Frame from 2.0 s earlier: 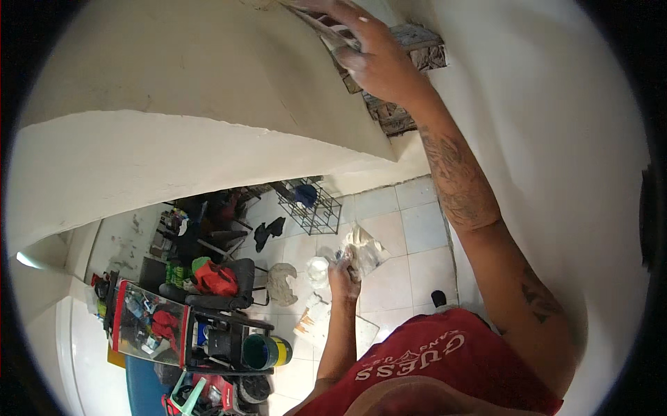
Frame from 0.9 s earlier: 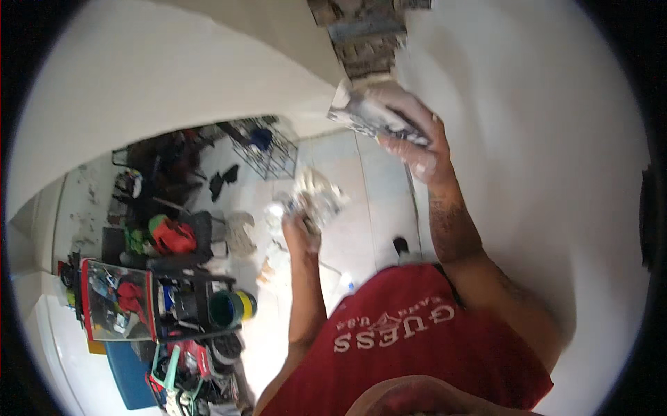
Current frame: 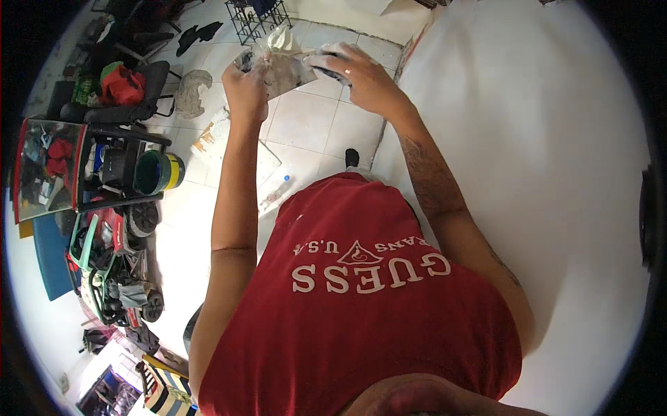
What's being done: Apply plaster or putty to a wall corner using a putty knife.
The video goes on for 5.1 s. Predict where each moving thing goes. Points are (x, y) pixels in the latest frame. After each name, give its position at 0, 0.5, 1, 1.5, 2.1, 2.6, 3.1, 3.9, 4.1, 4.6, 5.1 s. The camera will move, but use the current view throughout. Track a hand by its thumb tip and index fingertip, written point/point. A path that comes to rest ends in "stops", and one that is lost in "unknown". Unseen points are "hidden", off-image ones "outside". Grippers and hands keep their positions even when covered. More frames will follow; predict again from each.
flat dark steel scraper blade: (325, 69) (447, 52) hidden hidden hidden hidden (363, 80) (318, 92) (327, 57) (317, 85) hidden
wide putty knife with blue handle: (281, 67) (269, 97) (279, 100) (288, 99) (280, 112) (297, 100) (312, 48) (272, 64) (281, 65) (274, 51) (266, 85)
left hand: (268, 55)/(269, 55) (255, 98)/(256, 93) (265, 101)/(267, 94) (275, 99)/(278, 91) (268, 115)/(270, 108) (282, 101)/(286, 93) (290, 45)/(293, 41) (259, 54)/(258, 56) (262, 53)/(265, 58) (260, 49)/(259, 45) (247, 82)/(247, 82)
right hand: (354, 81)/(322, 63) (448, 73)/(450, 22) unknown

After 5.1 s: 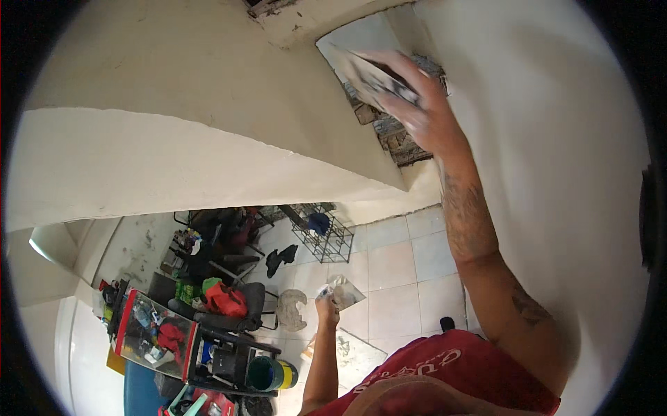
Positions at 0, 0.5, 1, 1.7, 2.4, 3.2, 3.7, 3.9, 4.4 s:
flat dark steel scraper blade: (373, 79) (291, 36) (276, 36) (272, 42) (296, 37) (273, 38) (271, 89) (289, 129) (358, 249)
wide putty knife with blue handle: (343, 293) (340, 294) (351, 296) (353, 299) (357, 301) (351, 306) (356, 306) (358, 309) (332, 258)
left hand: (330, 294)/(330, 294) (329, 294)/(328, 293) (338, 296)/(337, 296) (343, 298)/(343, 295) (346, 303)/(348, 297) (342, 307)/(341, 305) (346, 308)/(348, 301) (346, 308)/(348, 302) (317, 264)/(319, 258)
right hand: (382, 95)/(366, 59) (304, 42)/(280, 16) (286, 46)/(272, 23) (291, 55)/(269, 29) (307, 45)/(290, 16) (284, 48)/(267, 24) (293, 102)/(261, 70) (315, 137)/(280, 100) (370, 265)/(351, 237)

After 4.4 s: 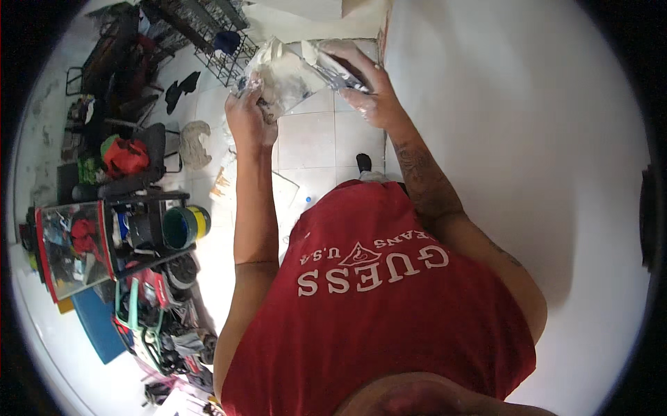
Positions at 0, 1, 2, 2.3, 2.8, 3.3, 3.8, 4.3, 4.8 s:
flat dark steel scraper blade: (333, 69) (336, 82) hidden hidden hidden (328, 103) (296, 102) (421, 53) hidden
wide putty knife with blue handle: (281, 78) (279, 79) (284, 106) (283, 107) (283, 102) (276, 98) (264, 118) (270, 136) (282, 134)
left hand: (258, 87)/(260, 79) (262, 94)/(262, 101) (266, 116)/(269, 102) (267, 115)/(270, 100) (266, 112)/(268, 106) (252, 107)/(253, 96) (251, 111)/(254, 114) (258, 139)/(256, 134) (271, 139)/(267, 134)
right hand: (346, 92)/(328, 50) (352, 97)/(321, 75) unknown

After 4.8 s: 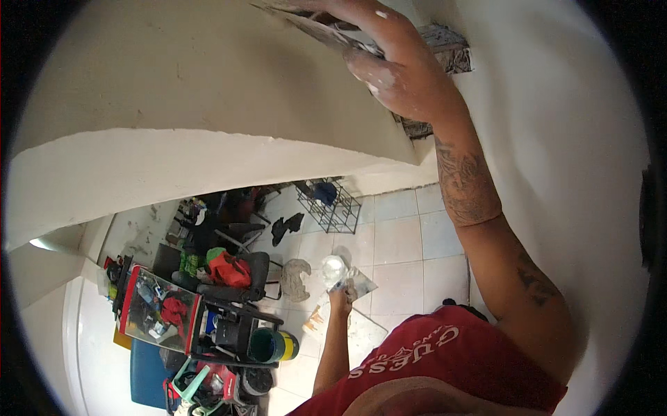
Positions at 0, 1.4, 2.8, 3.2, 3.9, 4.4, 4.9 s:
flat dark steel scraper blade: (318, 30) (279, 23) (389, 265) (384, 63) (260, 15) (377, 286) (395, 287)
wide putty knife with blue handle: (356, 284) (362, 287) (345, 265) (359, 287) (368, 293) (370, 295) (366, 288)
left hand: (347, 287)/(344, 283) (353, 289)/(355, 283) (331, 277)/(333, 268) (347, 287)/(349, 280) (354, 295)/(357, 289) (353, 292)/(356, 287) (351, 294)/(354, 283)
right hand: (353, 46)/outside (323, 45)/outside (413, 275)/(386, 261) (390, 83)/(374, 41) (287, 39)/outside (387, 297)/(349, 272) (407, 300)/(385, 287)

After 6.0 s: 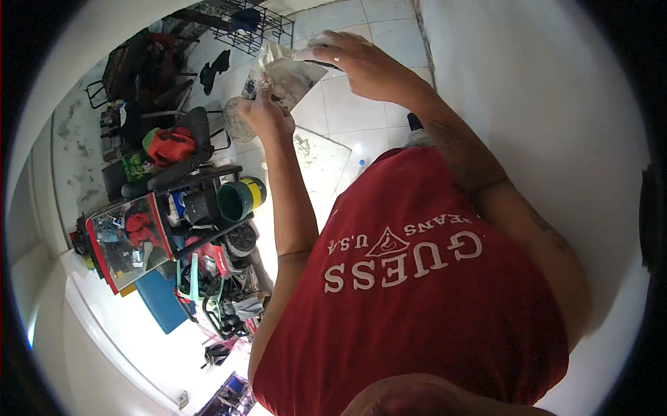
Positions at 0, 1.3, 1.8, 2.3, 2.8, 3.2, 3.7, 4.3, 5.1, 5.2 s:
flat dark steel scraper blade: (316, 59) hidden hidden hidden hidden hidden outside (392, 25) (362, 40) (359, 59)
wide putty knife with blue handle: (289, 78) (317, 91) (327, 103) (330, 102) (330, 112) (334, 108) (307, 73) (341, 37) (327, 58) (315, 69)
left hand: (267, 77)/(266, 77) (301, 97)/(300, 94) (317, 107)/(317, 103) (320, 102)/(318, 99) (319, 114)/(319, 110) (316, 110)/(317, 105) (280, 88)/(284, 77) (316, 45)/(315, 46) (306, 61)/(308, 64) (301, 69)/(302, 72)

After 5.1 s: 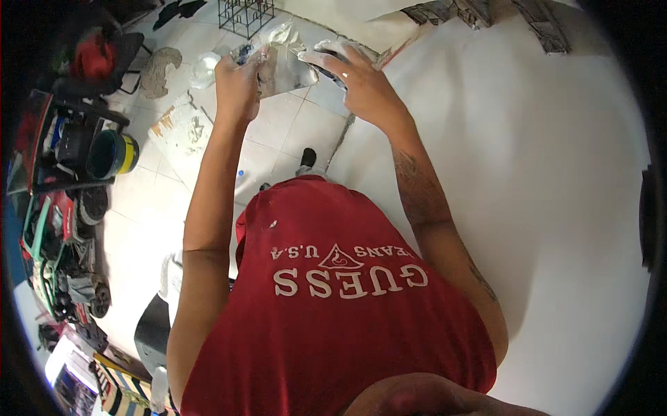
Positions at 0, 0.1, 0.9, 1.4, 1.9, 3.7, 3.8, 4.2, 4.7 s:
flat dark steel scraper blade: (323, 67) (305, 81) (278, 79) (507, 88) hidden hidden hidden hidden (490, 83)
wide putty knife with blue handle: (281, 62) (263, 66) (260, 76) (241, 99) (242, 119) (270, 124) (268, 126) (255, 131) (305, 63)
left hand: (263, 54)/(263, 57) (252, 58)/(251, 61) (242, 62)/(244, 72) (216, 97)/(220, 93) (224, 114)/(226, 110) (253, 120)/(258, 118) (252, 121)/(256, 119) (240, 121)/(248, 120) (274, 64)/(283, 61)
right hand: (351, 82)/(317, 60) (338, 94)/(303, 78) (306, 89)/(279, 67) (521, 138)/(534, 108) unknown

